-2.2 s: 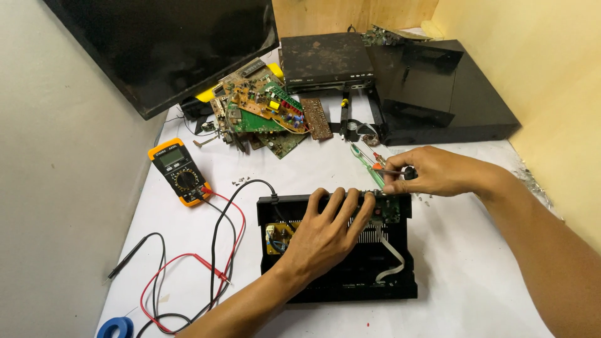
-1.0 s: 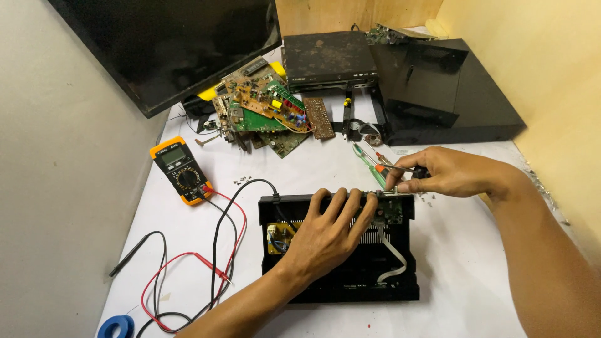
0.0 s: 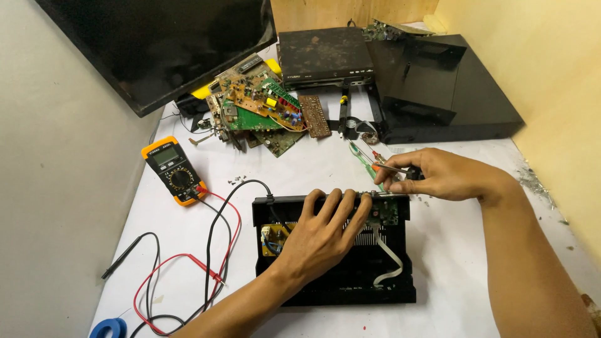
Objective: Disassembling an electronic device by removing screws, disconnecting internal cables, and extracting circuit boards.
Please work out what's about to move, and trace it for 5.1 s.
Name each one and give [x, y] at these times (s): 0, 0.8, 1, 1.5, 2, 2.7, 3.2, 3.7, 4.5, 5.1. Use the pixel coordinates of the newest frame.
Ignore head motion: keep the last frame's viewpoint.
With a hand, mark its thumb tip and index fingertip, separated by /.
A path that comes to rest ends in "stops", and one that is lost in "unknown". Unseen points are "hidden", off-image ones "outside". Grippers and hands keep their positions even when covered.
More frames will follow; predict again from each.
black open device chassis: [333, 251] [323, 242] stops
black-handled screwdriver: [406, 172] [384, 166] [389, 167] [390, 168] [386, 168] [397, 164] [400, 165] [395, 166] [400, 167] [391, 168]
left hand: [353, 212]/[366, 194] [340, 212]/[356, 187] stops
right hand: [386, 189]/[383, 189] [364, 182]/[378, 187] [365, 177]/[380, 179] [370, 177]/[380, 181] [366, 181]/[381, 184] [373, 178]/[375, 178] [374, 175]/[379, 180] [373, 177]/[382, 180] [374, 179]/[375, 180] [371, 183]/[382, 186]

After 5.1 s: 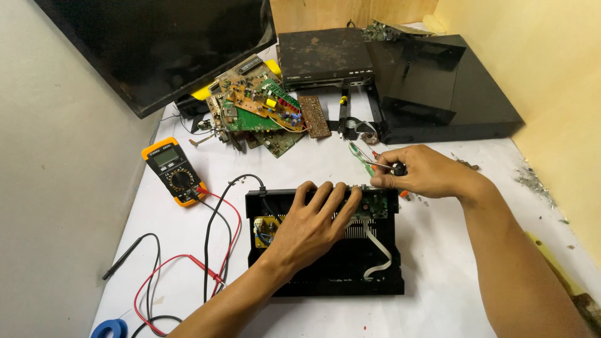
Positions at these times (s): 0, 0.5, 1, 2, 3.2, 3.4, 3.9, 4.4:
black-handled screwdriver: [391, 168] [391, 168] [418, 163] [402, 175] [384, 183] [385, 173] stops
small green circuit board with ribbon cables: [369, 205] [369, 205] [369, 205] [363, 204] [354, 211] [350, 205] [352, 186] [355, 187]
left hand: [343, 214]/[360, 187] [342, 214]/[361, 187] [348, 207]/[358, 188] [343, 211]/[347, 209] [338, 225]/[347, 218] [331, 220]/[346, 214] [346, 222]/[335, 197] [276, 255]/[273, 226]
right hand: [371, 183]/[382, 185] [372, 185]/[379, 186] [408, 178]/[405, 182] [391, 190]/[391, 188] [380, 196]/[380, 195] [375, 186]/[375, 184] [370, 182]/[367, 172] [372, 182]/[370, 172]

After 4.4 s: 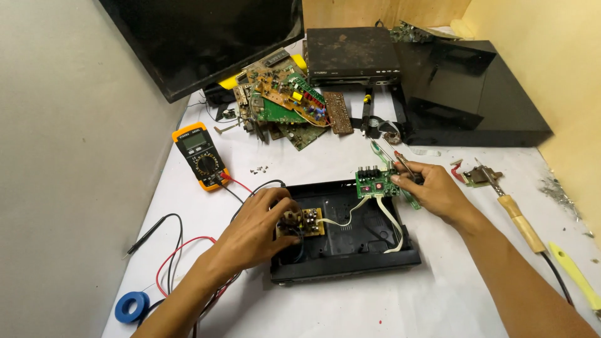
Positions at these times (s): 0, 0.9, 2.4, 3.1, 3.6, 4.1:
black open device chassis: [344, 232] [369, 227] [364, 228] stops
black-handled screwdriver: [409, 171] [410, 178] [352, 187] [348, 185] [333, 191] [323, 196]
small green circuit board with ribbon cables: [377, 182] [391, 192] hidden hidden [394, 179] [394, 179]
left hand: [296, 242]/[295, 214] [304, 222]/[311, 213] [307, 225]/[307, 206] [306, 224]/[301, 209] stops
right hand: [394, 178]/[392, 169] [409, 186]/[408, 173] [339, 192]/[351, 187] [337, 189]/[348, 185] [316, 187]/[331, 183] [325, 200]/[319, 197]

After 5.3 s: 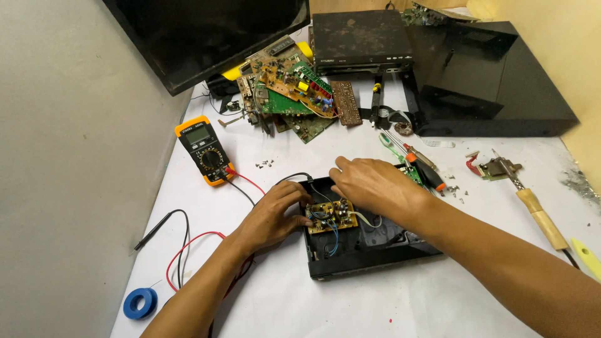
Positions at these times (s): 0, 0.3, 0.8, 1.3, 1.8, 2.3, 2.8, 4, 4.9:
black-handled screwdriver: hidden hidden hidden hidden [338, 182] [346, 188] [339, 188] [367, 182] [359, 201]
left hand: [315, 221]/[309, 208] [312, 213]/[309, 206] [313, 212]/[312, 205] [338, 204]/[330, 190] [340, 192]/[331, 195] [342, 197]/[335, 193] [344, 202]/[331, 195] [339, 201]/[341, 196] [339, 199]/[337, 196]
right hand: [335, 186]/[342, 178] [329, 183]/[350, 173] [326, 187]/[347, 176] [327, 183]/[331, 178] [332, 187]/[342, 174] [339, 200]/[329, 179] [335, 204]/[327, 179] [376, 182]/[356, 179] [363, 202]/[348, 198]

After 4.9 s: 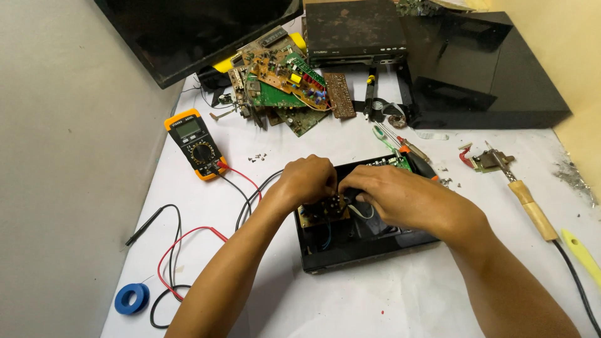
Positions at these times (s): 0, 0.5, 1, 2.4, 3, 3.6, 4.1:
left hand: [332, 193]/[330, 190] [331, 172]/[332, 167] [432, 171]/[434, 170] [336, 213]/[344, 198] [340, 212]/[337, 203] [340, 213]/[341, 195] [344, 218]/[343, 194]
right hand: [355, 196]/[339, 191] [356, 207]/[355, 202] [366, 234]/[357, 234] [330, 202]/[344, 194] [332, 201]/[341, 198] [332, 207]/[331, 197] [335, 199]/[339, 198]

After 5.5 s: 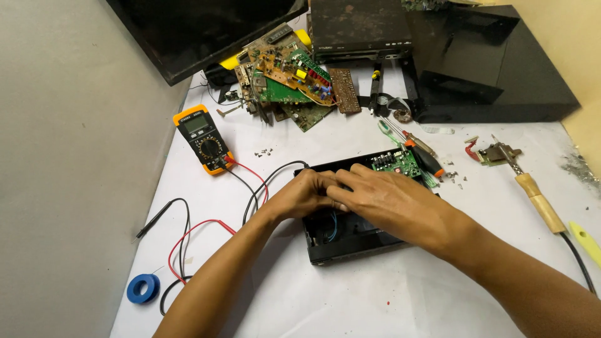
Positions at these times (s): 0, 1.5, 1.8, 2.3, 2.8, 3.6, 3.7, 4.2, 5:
black-handled screwdriver: hidden [383, 196] [421, 193] [490, 177] [494, 188] hidden hidden hidden hidden
left hand: [350, 209]/[346, 203] [344, 207]/[356, 209] [356, 205]/[355, 211] [404, 193]/[404, 189] [458, 186]/[455, 177] [303, 214]/[300, 213] [304, 217]/[300, 216] [305, 214]/[295, 218] [305, 217]/[287, 222]
right hand: [348, 203]/[347, 198] [378, 208]/[358, 195] [420, 204]/[398, 185] [477, 179]/[463, 161] [481, 190]/[468, 161] [290, 196]/[286, 189] [293, 195]/[288, 189] [291, 196]/[290, 194] [295, 204]/[278, 194]

